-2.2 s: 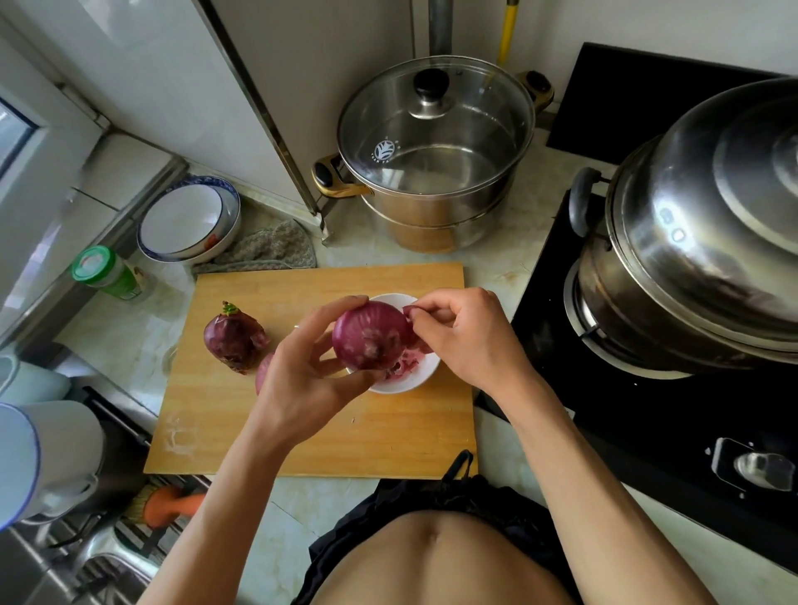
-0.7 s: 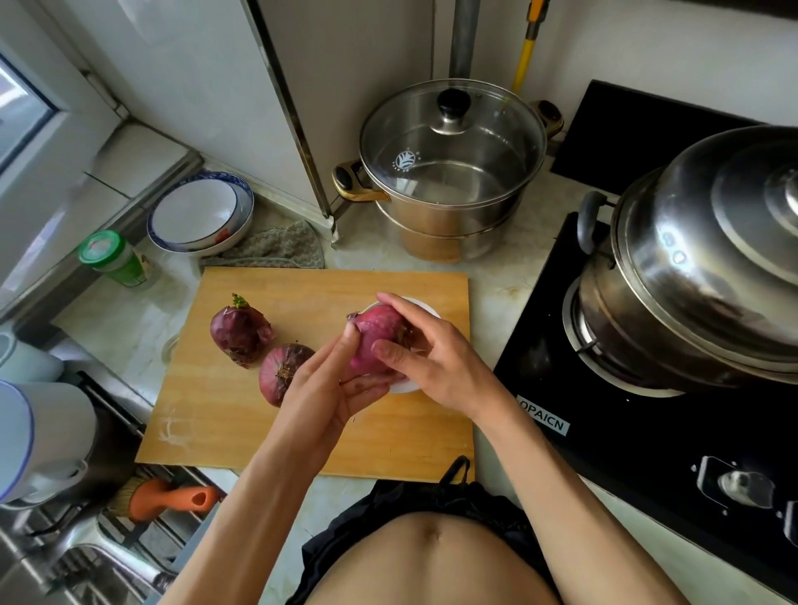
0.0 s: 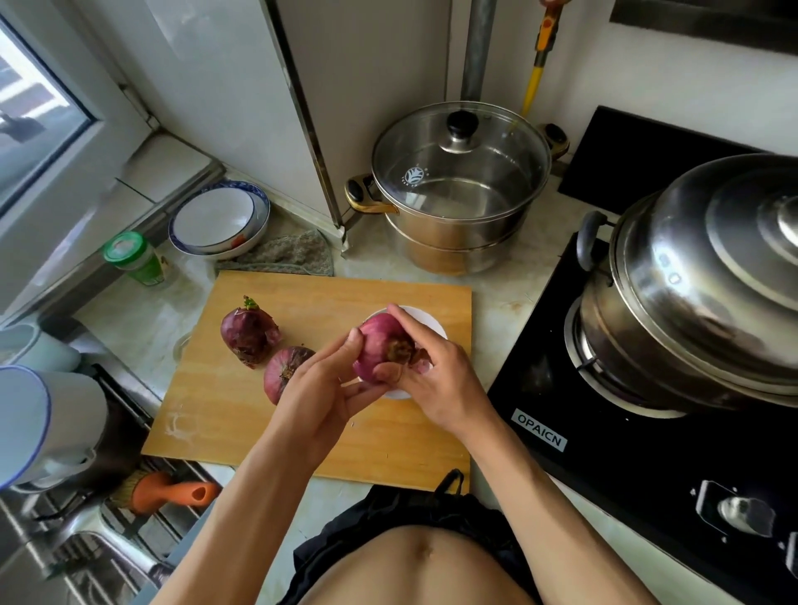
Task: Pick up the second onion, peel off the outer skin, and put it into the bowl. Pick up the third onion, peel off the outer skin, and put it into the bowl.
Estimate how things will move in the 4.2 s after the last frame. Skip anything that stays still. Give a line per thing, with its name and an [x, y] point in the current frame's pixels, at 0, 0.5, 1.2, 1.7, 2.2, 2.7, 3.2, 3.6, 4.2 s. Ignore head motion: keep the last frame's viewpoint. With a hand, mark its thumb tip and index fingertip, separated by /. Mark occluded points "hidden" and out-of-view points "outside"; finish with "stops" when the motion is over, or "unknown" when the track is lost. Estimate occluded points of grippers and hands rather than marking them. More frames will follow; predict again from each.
smooth purple onion: [383, 347] [347, 355] [356, 364] [378, 370] [345, 369] [321, 380] [272, 383] [195, 388] [205, 370]
left hand: [364, 332]/[388, 334] [314, 339]/[359, 355] [333, 359]/[364, 355] [358, 361]/[385, 368] [330, 364]/[348, 363] [301, 379]/[317, 371] [241, 384]/[276, 372] [181, 378]/[173, 377] [178, 352]/[182, 359]
right hand: [371, 362]/[389, 302] [354, 366]/[368, 316] [394, 340]/[388, 342] [413, 343]/[404, 345] [410, 344]/[408, 353] [410, 349]/[403, 351] [341, 353]/[335, 349] [261, 356]/[261, 352] [209, 334]/[252, 305]

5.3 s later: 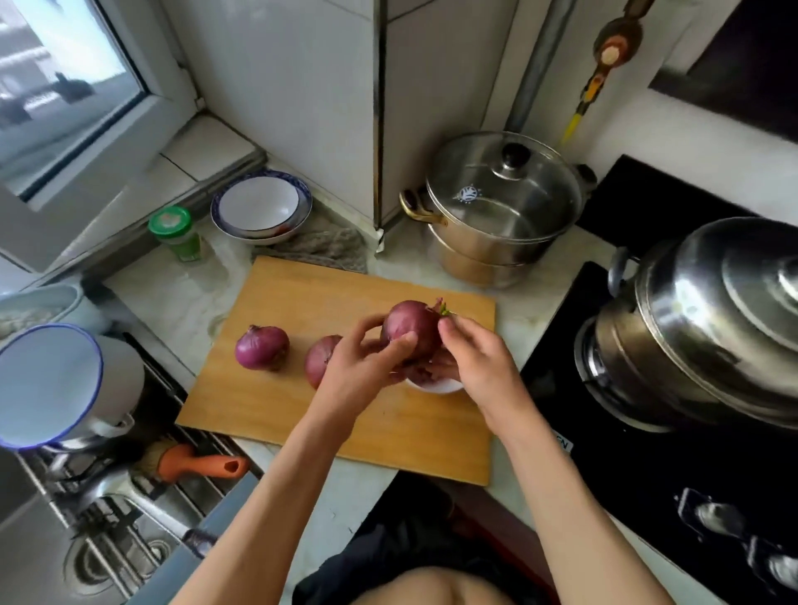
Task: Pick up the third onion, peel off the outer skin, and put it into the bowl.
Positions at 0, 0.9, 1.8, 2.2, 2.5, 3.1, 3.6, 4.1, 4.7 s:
red onion with green sprout: [413, 332] [422, 329] [431, 332] [441, 333] [435, 344] [430, 349] [434, 349] [432, 346] [417, 335]
left hand: [414, 337]/[402, 321] [422, 312]/[431, 316] [438, 346]/[424, 314] [445, 338]/[439, 315] [438, 340]/[433, 324] [426, 332]/[435, 340] [427, 329]/[440, 335] [428, 329]/[437, 333] [414, 321]/[430, 333]
right hand: [436, 322]/[426, 320] [472, 322]/[461, 331] [458, 321]/[456, 303] [474, 309]/[468, 303] [463, 311]/[454, 315] [458, 323]/[453, 322] [456, 322]/[453, 315] [455, 319]/[460, 315] [465, 317]/[467, 315]

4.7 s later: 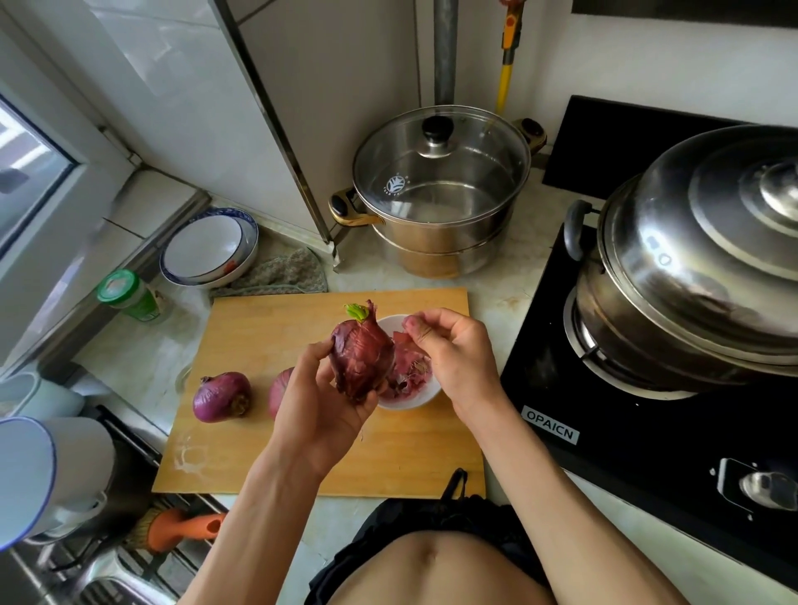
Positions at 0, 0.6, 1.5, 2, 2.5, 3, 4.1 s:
red onion with green sprout: [362, 353] [348, 358] [358, 370] [369, 369] [371, 361] stops
left hand: [344, 342]/[376, 347] [330, 351]/[362, 350] [352, 359]/[364, 345] [364, 360]/[365, 340] [363, 352]/[365, 330] [374, 362]/[361, 323] [351, 324]/[383, 342]
right hand: [405, 322]/[404, 320] [412, 329]/[410, 328] [380, 340]/[378, 335] [396, 348]/[386, 335] [410, 340]/[393, 327] [400, 338]/[397, 332] [397, 342]/[390, 326]

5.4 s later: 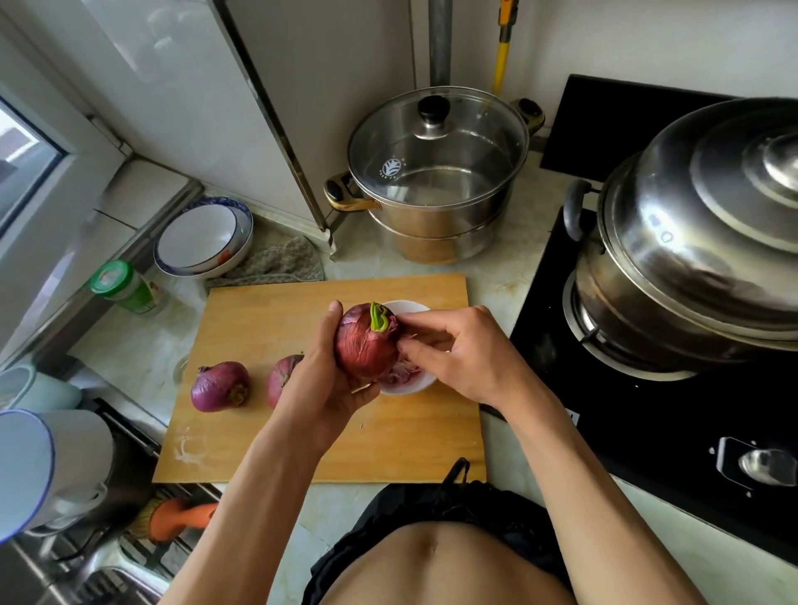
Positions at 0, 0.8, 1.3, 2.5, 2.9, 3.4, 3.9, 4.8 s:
red onion with green sprout: [367, 342] [366, 337] [355, 342] [362, 346] [344, 346] [355, 349] [353, 346] [377, 328]
left hand: [346, 303]/[384, 324] [357, 316]/[381, 318] [352, 317]/[371, 320] [349, 332]/[379, 329] [335, 334]/[368, 329] [338, 324]/[379, 339] [345, 318]/[367, 324] [365, 328]/[384, 311]
right hand: [404, 339]/[393, 317] [402, 336]/[407, 332] [413, 325]/[418, 330] [415, 322]/[412, 335] [414, 326]/[417, 334] [391, 331]/[387, 319] [382, 344]/[372, 323] [387, 332]/[391, 293]

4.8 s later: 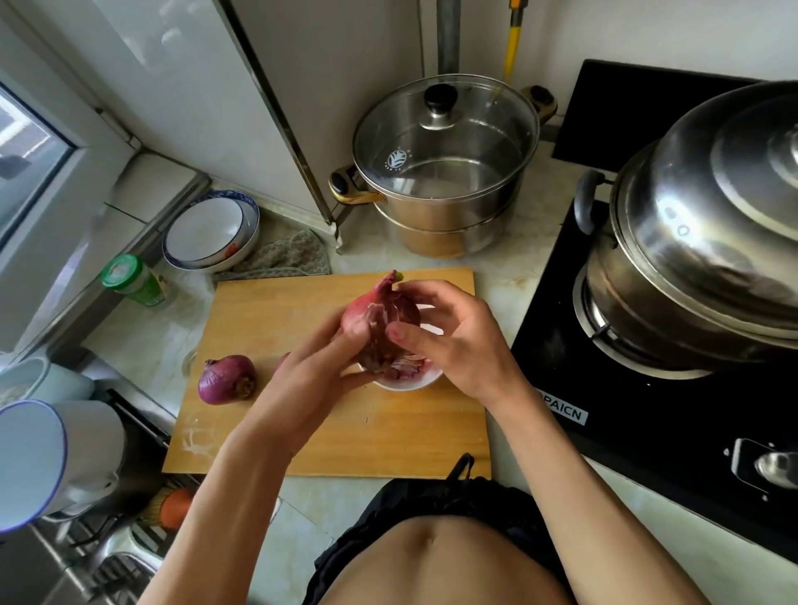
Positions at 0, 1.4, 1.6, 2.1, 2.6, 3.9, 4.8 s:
red onion with green sprout: [380, 324] [377, 345] [377, 348] [375, 347] [351, 337] [372, 334] [359, 327]
left hand: [368, 324]/[388, 307] [371, 340]/[384, 324] [371, 341]/[382, 327] [366, 336]/[381, 324] [337, 319]/[360, 325] [361, 336]/[365, 313] [339, 325]/[356, 314]
right hand: [389, 329]/[395, 288] [405, 339]/[410, 323] [411, 332]/[413, 321] [407, 325]/[404, 317] [421, 332]/[419, 326] [414, 320]/[399, 317] [431, 325]/[421, 327]

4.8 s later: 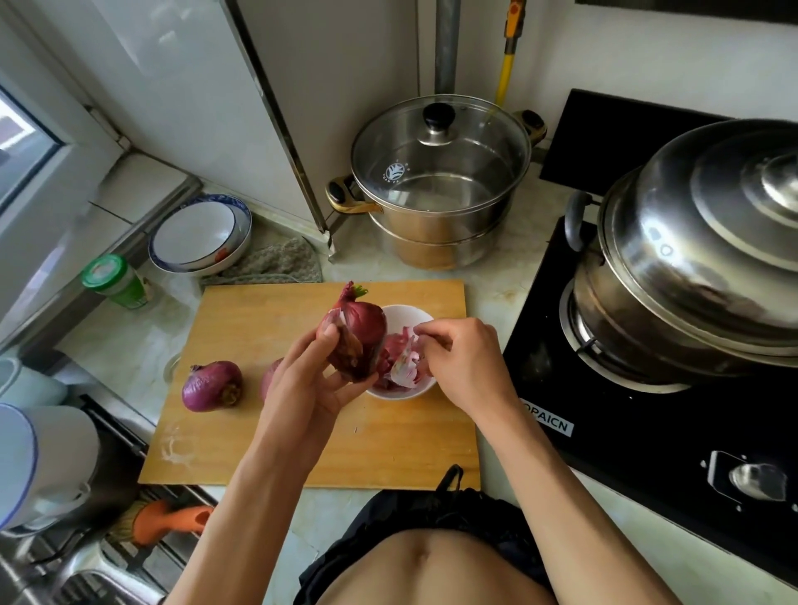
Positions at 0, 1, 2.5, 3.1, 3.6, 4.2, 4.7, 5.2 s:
red onion with green sprout: [354, 334] [375, 338] [349, 330] [345, 327] [363, 346] stops
left hand: [335, 331]/[350, 322] [380, 345]/[361, 315] [334, 323]/[350, 320] [328, 323]/[349, 315] [344, 340]/[363, 335] [348, 333]/[363, 319] [340, 329]/[362, 322] [349, 331]/[362, 325]
right hand: [425, 334]/[414, 336] [413, 324]/[403, 337] [423, 324]/[415, 329] [435, 319]/[432, 328] [399, 319]/[397, 326] [398, 335]/[389, 326] [407, 346]/[391, 333] [398, 329]/[392, 329]

